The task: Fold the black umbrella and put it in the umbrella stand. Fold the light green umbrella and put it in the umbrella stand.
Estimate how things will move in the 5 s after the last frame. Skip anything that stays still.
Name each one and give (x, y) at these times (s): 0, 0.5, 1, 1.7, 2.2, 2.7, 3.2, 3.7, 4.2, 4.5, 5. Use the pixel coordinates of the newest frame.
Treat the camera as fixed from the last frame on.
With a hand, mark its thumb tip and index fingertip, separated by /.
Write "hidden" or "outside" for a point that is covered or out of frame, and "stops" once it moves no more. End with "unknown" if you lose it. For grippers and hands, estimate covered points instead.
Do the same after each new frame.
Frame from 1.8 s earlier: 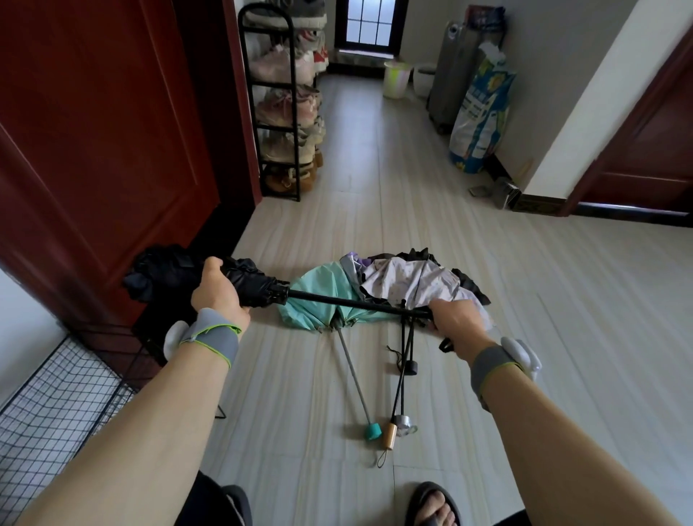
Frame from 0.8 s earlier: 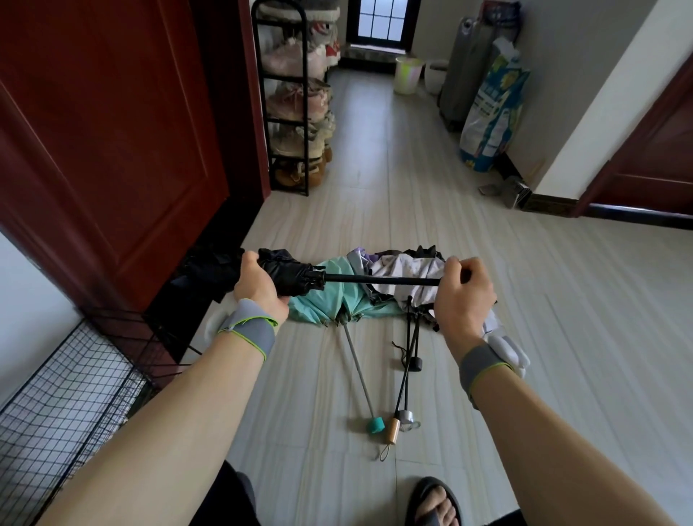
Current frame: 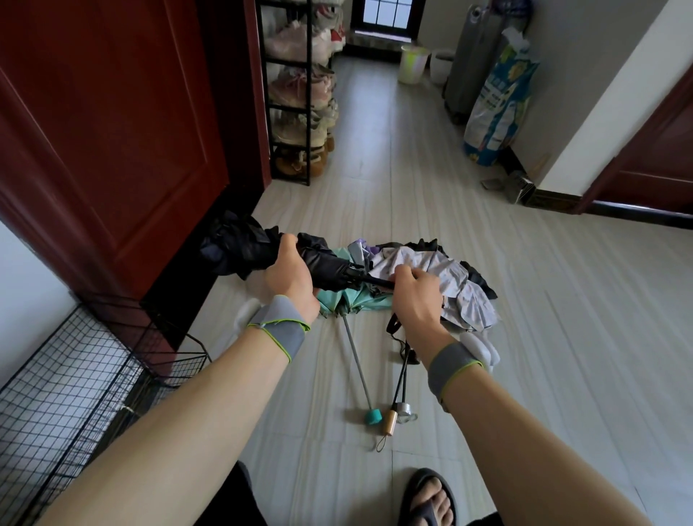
black folding umbrella: (297, 258) (304, 255) (295, 256) (201, 250) outside outside outside (20, 450) stops
light green folding umbrella: (344, 295) (344, 295) (344, 295) (344, 295) (344, 295) (344, 295) (344, 295) (344, 295) (344, 295) (344, 295) (323, 257)
left hand: (299, 235)/(305, 248) (309, 237)/(317, 247) (299, 236)/(305, 247) (176, 223)/(219, 231) outside outside outside outside (273, 339)/(267, 324) (306, 362)/(301, 345) (316, 405)/(311, 364)
right hand: (404, 271)/(393, 286) (380, 259)/(372, 269) (365, 265)/(365, 293) (234, 220)/(251, 229) outside outside outside outside (316, 374)/(325, 357) (358, 390)/(364, 380) (355, 373)/(358, 373)

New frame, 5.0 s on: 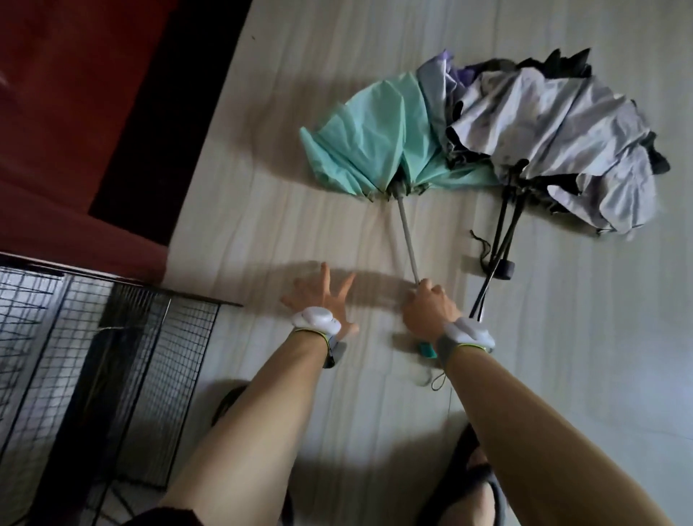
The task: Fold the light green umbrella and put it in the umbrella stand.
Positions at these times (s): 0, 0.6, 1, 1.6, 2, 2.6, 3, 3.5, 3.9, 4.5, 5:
light green folding umbrella: (384, 141) (340, 67) outside hidden outside (649, 77) (602, 155) outside (632, 164) (563, 220) (663, 231)
left hand: (355, 329)/(350, 273) (344, 234)/(334, 251) (306, 79)/(326, 82) (541, 323)/(582, 309) (504, 204)/(488, 255) outside/(630, 81) (491, 215)/(449, 162) (669, 429)/(681, 354) unknown
right hand: (413, 296)/(417, 295) (424, 264)/(419, 296) (398, 331)/(402, 388) unknown

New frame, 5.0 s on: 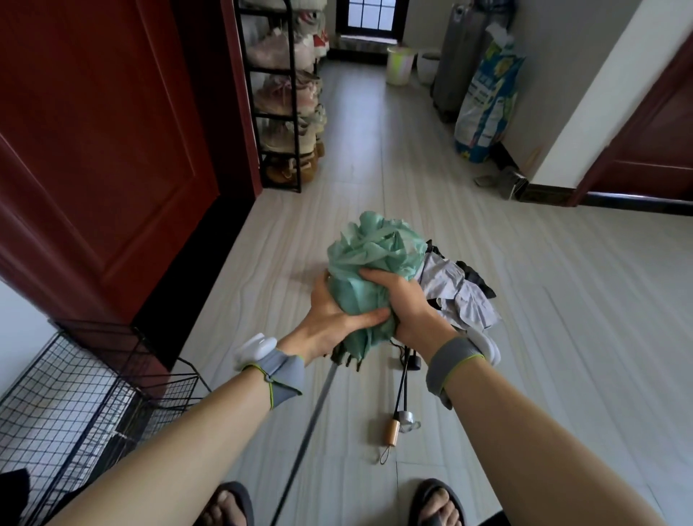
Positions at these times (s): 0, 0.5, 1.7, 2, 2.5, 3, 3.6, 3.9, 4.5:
light green folding umbrella: (368, 282) (337, 273) (315, 263) (326, 264) (326, 254) (325, 266) (311, 266) (326, 267) (374, 282)
left hand: (380, 317)/(354, 281) (349, 304)/(317, 280) (323, 293)/(315, 278) (333, 296)/(314, 273) (337, 264)/(326, 254) (338, 286)/(299, 280) (299, 286)/(273, 276) (310, 284)/(284, 260) (376, 325)/(359, 270)
right hand: (359, 277)/(358, 266) (388, 248)/(384, 248) (422, 249)/(428, 249) (392, 240)/(382, 259) (401, 247)/(393, 262) (373, 234)/(375, 260) (388, 220)/(398, 243) (404, 249)/(417, 265) (387, 231)/(392, 254)

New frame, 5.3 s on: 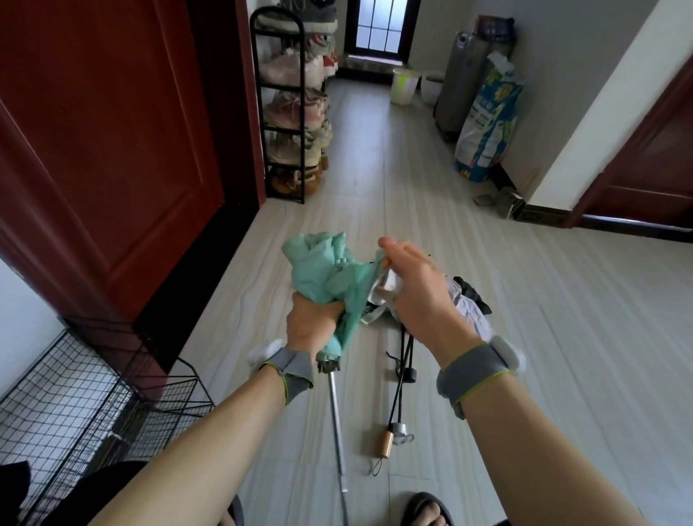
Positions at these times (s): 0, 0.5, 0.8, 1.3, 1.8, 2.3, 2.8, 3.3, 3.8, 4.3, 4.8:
light green folding umbrella: (334, 287) (360, 273) (344, 259) (323, 271) (361, 278) (350, 295) (352, 283) (366, 289) (384, 276) (357, 288) (355, 276)
left hand: (349, 302)/(323, 293) (368, 296)/(357, 261) (354, 279)/(323, 254) (333, 293)/(315, 285) (340, 311)/(336, 278) (351, 289)/(341, 285) (357, 292)/(337, 289) (379, 302)/(372, 287) (368, 322)/(357, 280) (371, 317)/(372, 295) (340, 301)/(333, 285)
right hand: (381, 240)/(384, 264) (391, 243)/(391, 264) (398, 240)/(400, 260) (371, 253)/(372, 279) (366, 264)/(372, 285) (375, 270)/(376, 288) (380, 269)/(384, 287) (390, 261)/(386, 281) (375, 274)/(378, 293) (371, 279)/(377, 299) (365, 292)/(369, 309)

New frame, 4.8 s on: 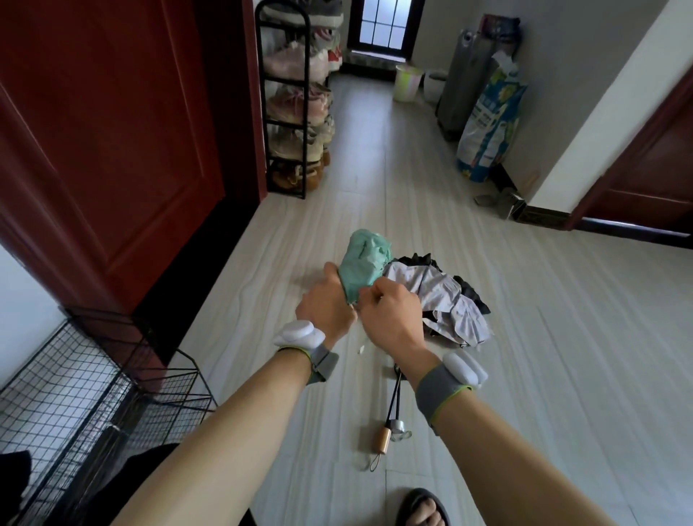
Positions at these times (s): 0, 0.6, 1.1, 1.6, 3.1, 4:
light green folding umbrella: (360, 273) (363, 279) (370, 287) (382, 278) (379, 269) (372, 276)
left hand: (343, 298)/(337, 282) (380, 309)/(365, 284) (373, 321)/(377, 308) (358, 299)/(348, 282) (374, 302)/(369, 296) (356, 302)/(346, 287)
right hand: (369, 289)/(373, 307) (380, 279)/(384, 299) (390, 285)/(389, 306) (376, 282)/(385, 306) (400, 286)/(391, 298) (389, 288)/(386, 307)

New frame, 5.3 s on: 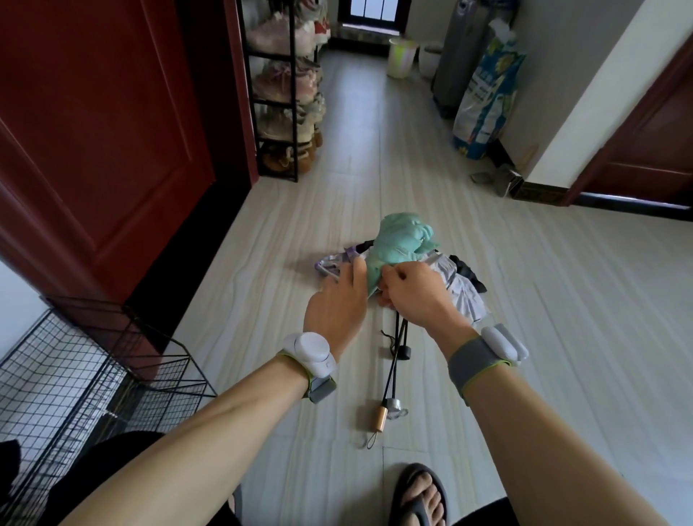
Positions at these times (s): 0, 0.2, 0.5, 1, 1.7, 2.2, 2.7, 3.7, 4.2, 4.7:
light green folding umbrella: (384, 260) (384, 265) (385, 260) (381, 257) (389, 262) (366, 270) (259, 238) (184, 277) (187, 266) (182, 270)
left hand: (347, 293)/(352, 263) (349, 292)/(355, 273) (342, 307)/(351, 269) (351, 294)/(353, 254) (366, 310)/(368, 271) (379, 302)/(373, 276) (235, 185)/(262, 204) (136, 246)/(170, 257) (144, 235)/(169, 250) (144, 244)/(164, 256)
right hand: (388, 267)/(381, 292) (392, 284)/(381, 301) (389, 277)/(382, 292) (379, 253)/(385, 273) (388, 213)/(398, 220) (353, 232)/(366, 230) (381, 272)/(390, 288) (421, 283)/(428, 296) (438, 274)/(439, 288) (450, 257)/(451, 280)

